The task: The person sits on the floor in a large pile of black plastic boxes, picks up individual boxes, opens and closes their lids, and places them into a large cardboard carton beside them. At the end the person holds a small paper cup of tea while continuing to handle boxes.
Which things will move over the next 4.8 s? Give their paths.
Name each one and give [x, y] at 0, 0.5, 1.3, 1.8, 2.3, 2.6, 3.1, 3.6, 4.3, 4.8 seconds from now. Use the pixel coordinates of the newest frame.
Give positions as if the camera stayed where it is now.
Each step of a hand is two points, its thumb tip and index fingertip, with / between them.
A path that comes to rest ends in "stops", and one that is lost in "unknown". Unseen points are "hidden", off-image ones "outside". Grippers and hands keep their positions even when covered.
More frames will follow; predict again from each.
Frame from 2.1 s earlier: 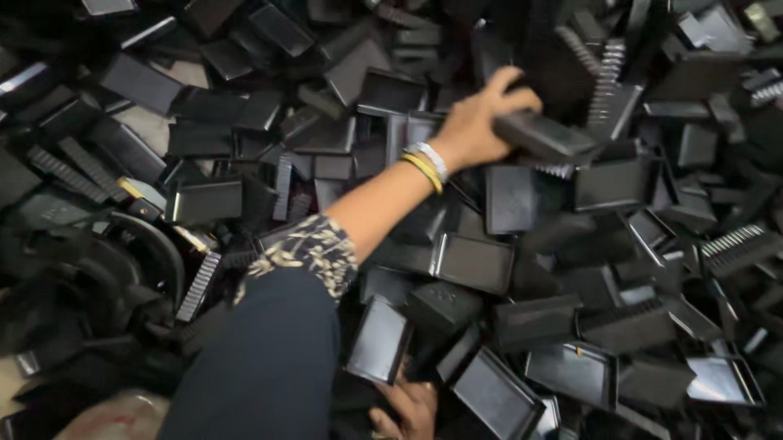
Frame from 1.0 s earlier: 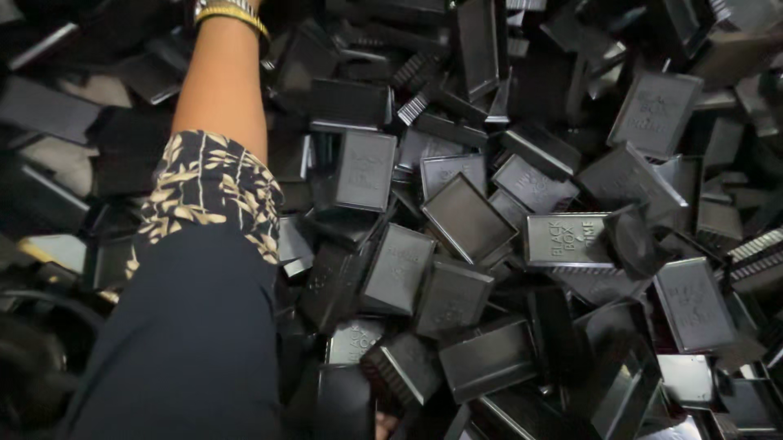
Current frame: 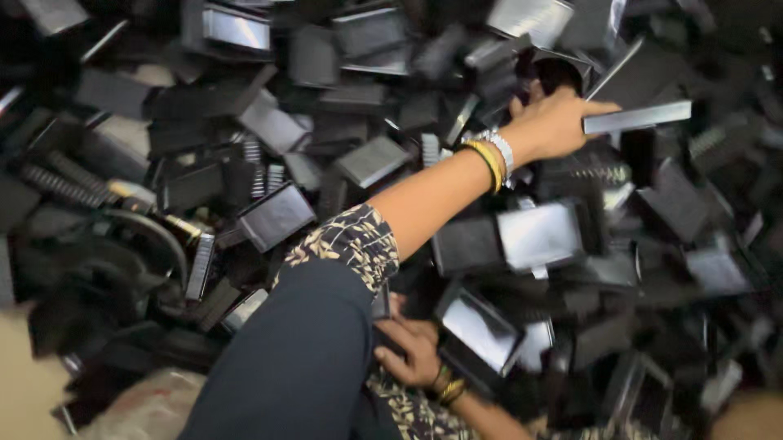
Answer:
ribbed black plastic box half: hidden hidden [552, 341] [533, 306] [629, 413] [589, 418] outside [588, 418] [564, 415] [579, 439]
black plastic box lid: hidden hidden hidden hidden [500, 287] [501, 289] [499, 275] [501, 295] [514, 376] [533, 395]
left hand: [603, 132]/[622, 105] [558, 184]/[570, 157] [449, 268]/[459, 252] [458, 353]/[462, 318] [487, 319]/[504, 286] [481, 313]/[482, 291] [474, 285]/[479, 266] [482, 315]/[480, 287] [533, 411]/[556, 325] [545, 390]/[565, 352]
right hand: [380, 353]/[379, 320] [345, 323]/[346, 289] [607, 438]/[594, 414] [509, 314]/[542, 303] [612, 412]/[609, 381] [584, 421]/[581, 378] [575, 437]/[581, 390] [560, 416]/[574, 377] [533, 435]/[554, 375] [540, 439]/[562, 397]

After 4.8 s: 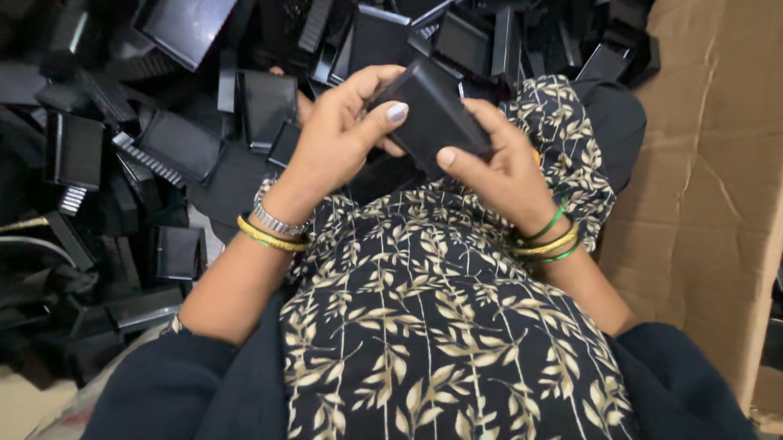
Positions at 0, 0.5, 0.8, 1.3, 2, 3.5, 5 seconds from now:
ribbed black plastic box: hidden [389, 101] [387, 100] [410, 82] [415, 94] [390, 115] [404, 115]
left hand: [408, 108]/[415, 64] [346, 88]/[339, 67] [358, 102]/[349, 82] [361, 105]/[360, 74] [399, 123]/[371, 73] [378, 131]/[352, 83] [395, 127]/[375, 48]

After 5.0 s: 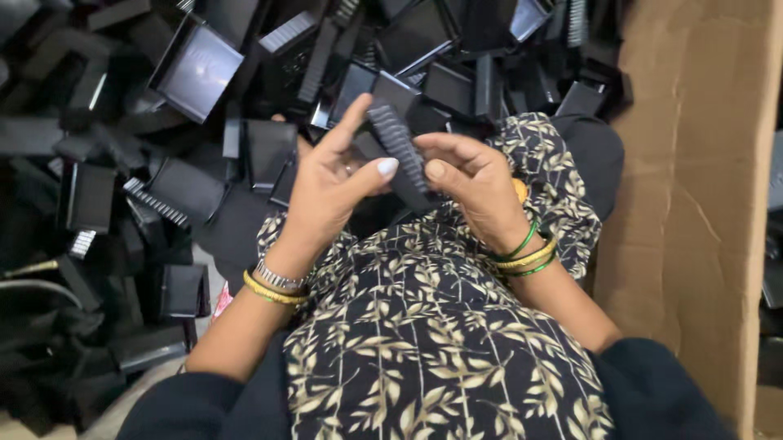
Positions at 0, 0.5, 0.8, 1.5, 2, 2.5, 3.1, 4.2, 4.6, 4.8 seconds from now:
ribbed black plastic box: [398, 153] [408, 147] [404, 164] [417, 161] hidden hidden hidden hidden hidden hidden
black plastic box lid: hidden hidden hidden hidden [368, 158] [371, 165] [351, 156] [371, 149] [385, 159] [386, 167]
ribbed black plastic box half: hidden hidden hidden hidden hidden hidden [446, 89] [410, 137] [401, 147] [398, 162]
left hand: [389, 165]/[369, 95] [389, 158]/[370, 101] [397, 170]/[381, 112] [378, 154]/[387, 119] [358, 144]/[358, 121] [380, 171]/[368, 141] [343, 141]/[349, 117] [371, 148]/[348, 92] [384, 156]/[369, 108] [390, 169]/[372, 114]
right hand: [434, 164]/[421, 138] [439, 165]/[427, 125] [424, 196]/[415, 144] [435, 187]/[425, 147] [748, 76]/[752, 65] [391, 115]/[405, 84] [424, 113]/[436, 91] [435, 153]/[419, 122] [421, 178]/[410, 127] [397, 203]/[398, 132]

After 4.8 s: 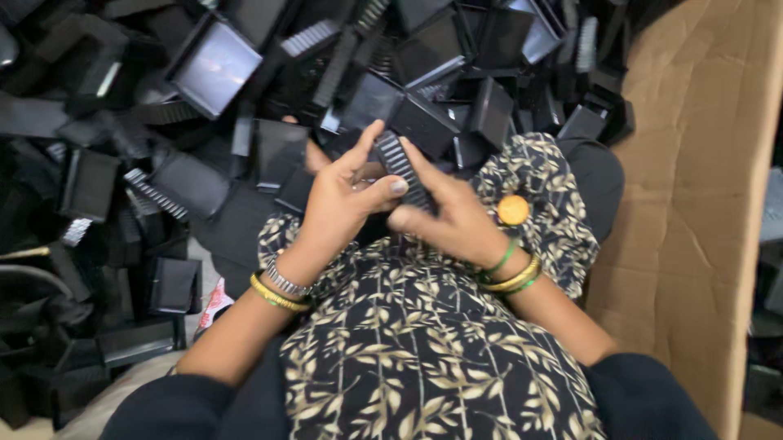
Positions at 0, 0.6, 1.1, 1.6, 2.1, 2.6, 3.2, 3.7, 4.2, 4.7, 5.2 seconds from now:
black plastic box lid: [391, 175] [647, 110] hidden hidden hidden hidden hidden hidden hidden hidden hidden
ribbed black plastic box half: [404, 171] [657, 102] hidden hidden hidden hidden hidden hidden hidden hidden hidden
black plastic box lid: [491, 112] [491, 112] [480, 115] [396, 167] [377, 170] [381, 169] [414, 176] hidden hidden hidden hidden
ribbed black plastic box half: [426, 125] [426, 125] [426, 125] [426, 125] [423, 124] [407, 155] [430, 163] hidden hidden hidden hidden
black plastic box lid: hidden hidden hidden hidden hidden hidden hidden [369, 153] [373, 138] [327, 161] [355, 160]
ribbed black plastic box half: hidden hidden hidden hidden hidden hidden hidden [394, 210] [398, 201] [401, 194] [383, 147]
left hand: [395, 178]/[380, 121] [379, 165]/[376, 138] [371, 165]/[376, 153] [391, 172]/[405, 139] [363, 152]/[364, 121] [385, 167]/[368, 116] [389, 156]/[393, 128] [336, 127]/[340, 119] [355, 162]/[342, 121] [318, 134]/[326, 105] [355, 154]/[340, 102]
right hand: [400, 212]/[406, 142] [647, 138]/[628, 137] [474, 135]/[489, 93] [412, 159]/[398, 137] [431, 139]/[440, 104] [424, 184]/[416, 144] [437, 194]/[433, 170] [658, 116]/[643, 114] [370, 174]/[381, 128] [403, 181]/[399, 155] [408, 207]/[411, 162]

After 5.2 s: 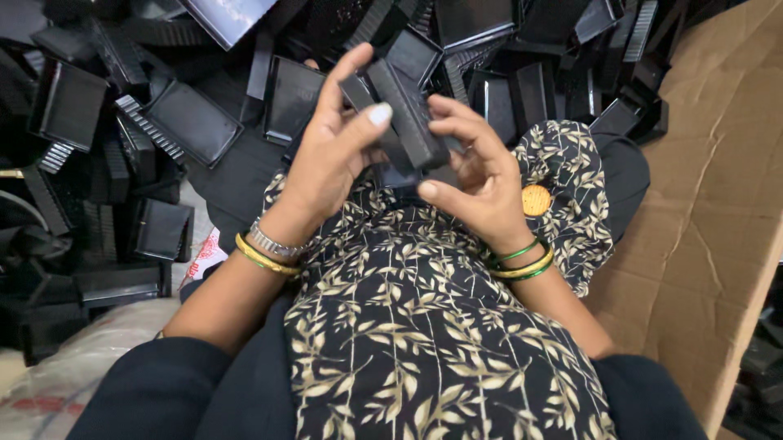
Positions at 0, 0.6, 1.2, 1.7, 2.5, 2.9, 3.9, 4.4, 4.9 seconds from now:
black plastic box lid: [377, 122] [423, 147] hidden hidden hidden hidden hidden hidden hidden
ribbed black plastic box half: [410, 112] [437, 139] hidden hidden hidden hidden hidden hidden hidden
black plastic box lid: hidden hidden [306, 79] [322, 42] [352, 122] [366, 138] [392, 112] [429, 120] hidden
ribbed black plastic box half: hidden hidden [396, 150] [396, 150] [402, 151] [419, 140] [412, 109] [446, 109] hidden
left hand: [379, 116]/[366, 53] [429, 143]/[414, 76] [317, 76]/[295, 52] [315, 78]/[299, 59] [341, 108]/[356, 74] [365, 115]/[370, 89] [403, 133]/[381, 63] [373, 96]/[388, 77] [313, 125]/[289, 109]
right hand: [428, 182]/[438, 134] [431, 184]/[446, 111] [752, 98]/[733, 98] [455, 125]/[450, 86] [412, 144]/[428, 139] [435, 130]/[445, 126] [425, 150]/[422, 94] [467, 145]/[483, 102] [712, 88]/[713, 57]

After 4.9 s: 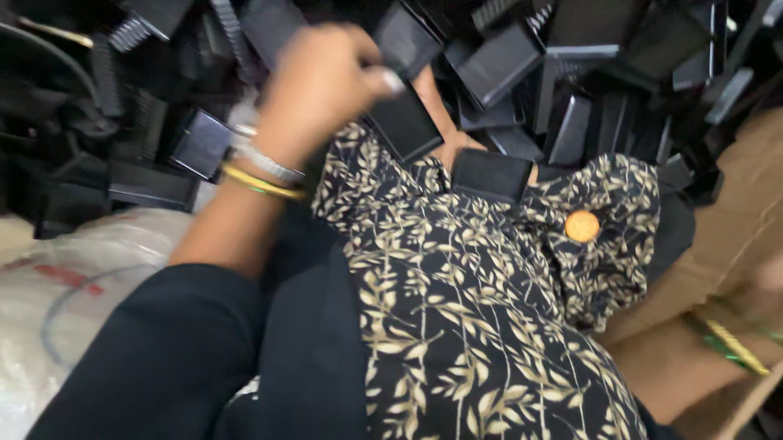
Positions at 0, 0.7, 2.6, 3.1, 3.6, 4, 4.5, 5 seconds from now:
black plastic box: hidden [565, 136] [595, 128] hidden hidden hidden hidden hidden
ribbed black plastic box: hidden hidden hidden hidden outside [492, 47] [507, 96] [489, 109]
left hand: [384, 87]/[365, 64] [342, 11]/[294, 2] [476, 36]/[475, 9] unknown
right hand: outside [607, 135]/[543, 117] [632, 159]/[621, 151] outside outside [503, 158]/[553, 86] [507, 148]/[526, 105] [504, 123]/[515, 49]

